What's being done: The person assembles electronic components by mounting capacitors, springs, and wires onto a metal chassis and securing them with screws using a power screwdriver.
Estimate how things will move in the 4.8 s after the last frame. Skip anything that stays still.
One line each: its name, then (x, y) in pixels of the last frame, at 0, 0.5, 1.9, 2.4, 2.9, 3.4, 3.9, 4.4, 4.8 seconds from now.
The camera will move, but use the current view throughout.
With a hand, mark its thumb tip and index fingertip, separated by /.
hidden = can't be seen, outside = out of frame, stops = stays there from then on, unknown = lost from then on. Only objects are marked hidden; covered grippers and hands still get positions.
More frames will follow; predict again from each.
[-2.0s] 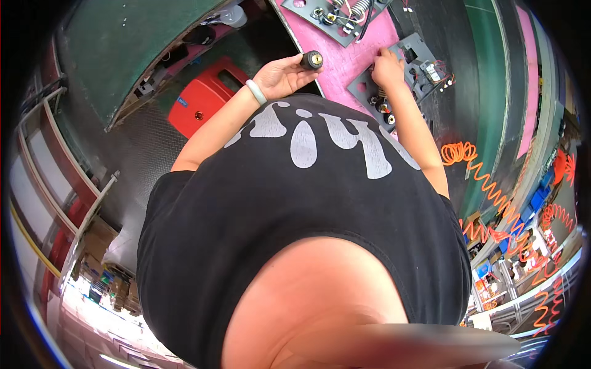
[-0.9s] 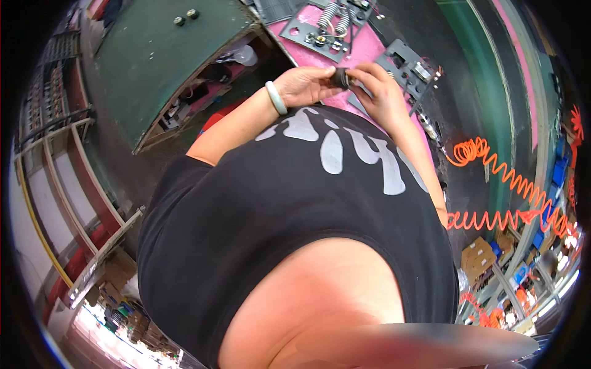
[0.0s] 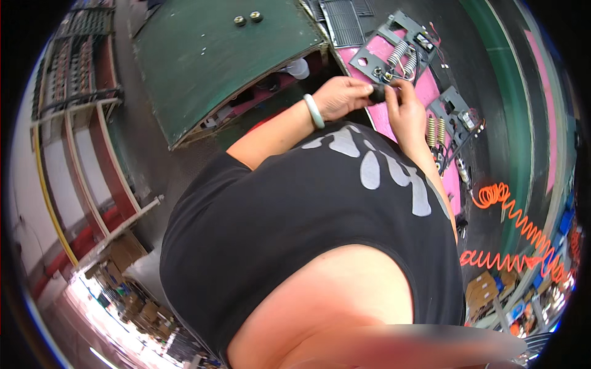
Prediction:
black cylindrical socket with brass core: (378, 92) (333, 40) (240, 35) (244, 31) stops
gray metal chassis with gold coils: (449, 127) (449, 127) (449, 127) (449, 127) (449, 127) (449, 127) (438, 141) (436, 137) (436, 136)
left hand: (369, 84)/(377, 88) (332, 43)/(344, 52) (251, 40)/(241, 36) (254, 37)/(241, 29) (340, 79)/(337, 73) (422, 165)/(424, 162) (414, 158)/(422, 157) (422, 154)/(425, 159) (423, 154)/(427, 161)
right hand: (388, 89)/(396, 83) (349, 59)/(350, 45) (187, 21)/(188, 19) (200, 14)/(200, 16) (414, 160)/(415, 159) (428, 159)/(438, 155) stops

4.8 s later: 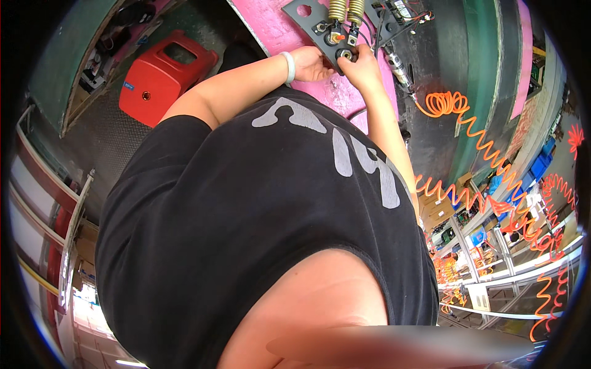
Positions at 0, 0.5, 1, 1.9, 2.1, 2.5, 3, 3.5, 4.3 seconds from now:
black cylindrical socket with brass core: (345, 55) (346, 55) (345, 54) (346, 57) (327, 65) (336, 69) (347, 73) (341, 72) (342, 90)
left hand: (335, 48)/(342, 58) (334, 47)/(342, 55) (335, 46)/(341, 53) (334, 47)/(341, 51) (333, 52)/(337, 57) (328, 53)/(333, 59) (341, 59)/(350, 58) (332, 55)/(341, 58) (301, 45)/(312, 50)
right hand: (344, 57)/(354, 50) (346, 56)/(355, 51) (343, 56)/(354, 50) (337, 55)/(354, 50) (339, 60)/(353, 53) (338, 78)/(347, 59) (349, 71)/(358, 54) (349, 75)/(353, 58) (321, 77)/(330, 62)

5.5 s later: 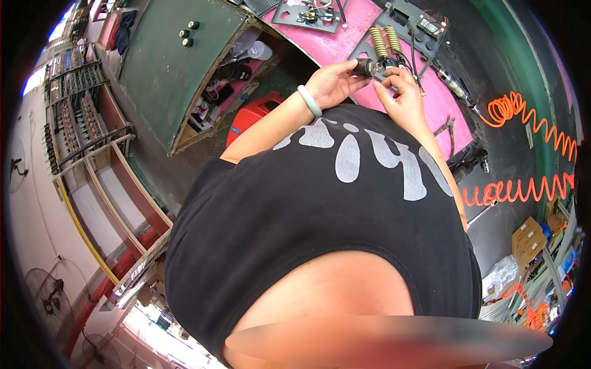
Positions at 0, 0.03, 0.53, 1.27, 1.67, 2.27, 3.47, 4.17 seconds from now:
black cylindrical socket with brass core: (365, 67) (358, 66) (206, 47) (185, 49) hidden hidden hidden hidden
gray metal chassis with gold coils: (399, 42) (399, 42) (399, 42) (398, 53) (394, 35) (409, 45) (401, 54) (401, 55)
left hand: (355, 59)/(365, 63) (351, 56)/(361, 61) (222, 50)/(214, 50) (247, 33)/(243, 31) (349, 49)/(350, 48) (391, 41)/(386, 37) (458, 24)/(447, 30) (458, 27)/(445, 31)
right hand: (379, 86)/(386, 84) (378, 84)/(384, 82) (335, 59)/(340, 58) (396, 90)/(400, 90) (378, 65)/(378, 67) (373, 64)/(374, 65) (415, 70)/(402, 75) (428, 82)/(406, 77)

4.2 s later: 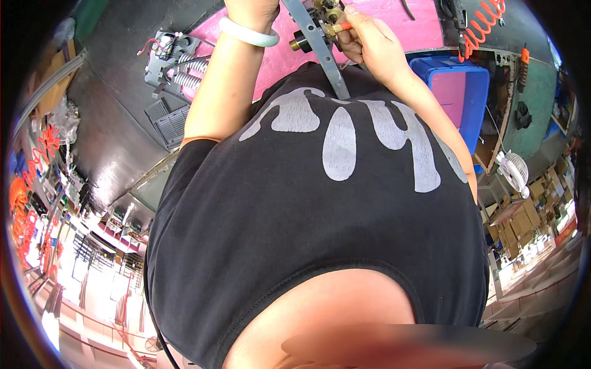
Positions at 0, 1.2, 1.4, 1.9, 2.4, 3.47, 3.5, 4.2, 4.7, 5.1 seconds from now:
gray metal chassis with gold coils: (312, 35) outside outside (191, 15) (202, 23) outside outside (310, 14) (303, 38) (305, 42)
green-handled pliers: hidden hidden hidden hidden hidden (473, 108) (473, 108) (412, 109) (388, 57) (376, 55)
left hand: outside outside outside outside/(153, 1) outside outside outside outside outside outside
right hand: (357, 13)/(339, 31) (426, 88)/(420, 89) (459, 93)/(456, 91) (485, 92)/(486, 92) (481, 95)/(480, 91) (471, 118)/(472, 112) (468, 118)/(469, 112) (425, 137)/(420, 126) (422, 94)/(386, 45) (411, 90)/(371, 45)

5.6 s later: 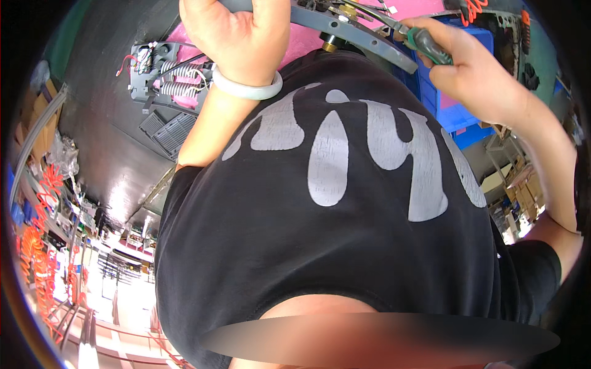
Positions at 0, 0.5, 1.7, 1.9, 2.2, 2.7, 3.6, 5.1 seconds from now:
gray metal chassis with gold coils: (323, 22) (324, 31) (319, 30) (325, 19) (311, 21) (313, 28) (323, 39) (327, 36)
green-handled pliers: (406, 32) (411, 40) (403, 37) (394, 25) (393, 23) (395, 33) (395, 41) (397, 46)
left hand: outside outside outside outside outside outside (270, 10)/(254, 5) (274, 6)/(258, 1)
right hand: (446, 73)/(404, 30) (450, 77)/(408, 33) (442, 81)/(401, 39) (453, 73)/(421, 46) (435, 51)/(384, 9) (434, 63)/(388, 23) (428, 57)/(385, 24) (422, 68)/(385, 31)

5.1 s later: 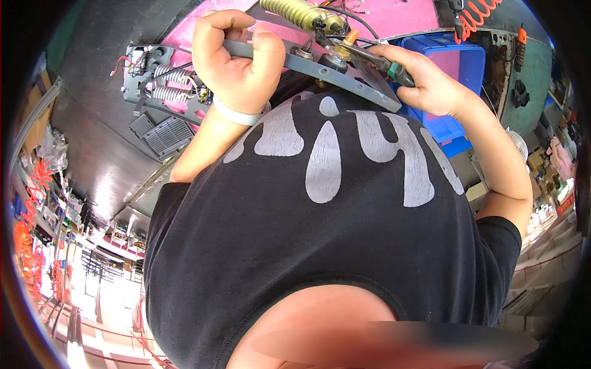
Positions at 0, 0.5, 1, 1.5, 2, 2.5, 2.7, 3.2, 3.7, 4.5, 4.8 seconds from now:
green-handled pliers: (382, 64) (388, 71) (436, 33) hidden hidden hidden hidden hidden hidden hidden hidden
left hand: (263, 25)/(248, 21) (264, 28)/(250, 25) (261, 30)/(247, 26) (255, 30)/(237, 27) (244, 31)/(238, 26) (247, 37)/(238, 33) (246, 37)/(236, 33) (254, 30)/(238, 28) (248, 32)/(240, 27) (264, 26)/(242, 25) (257, 29)/(243, 25)
right hand: (405, 85)/(371, 49) (419, 101)/(388, 71) (443, 65)/(419, 29) outside (357, 27)/(351, 25) (347, 30)/(348, 41) (345, 28)/(342, 40) (350, 24)/(346, 40) (365, 36)/(358, 32) (345, 37)/(355, 49) (358, 27)/(356, 40)

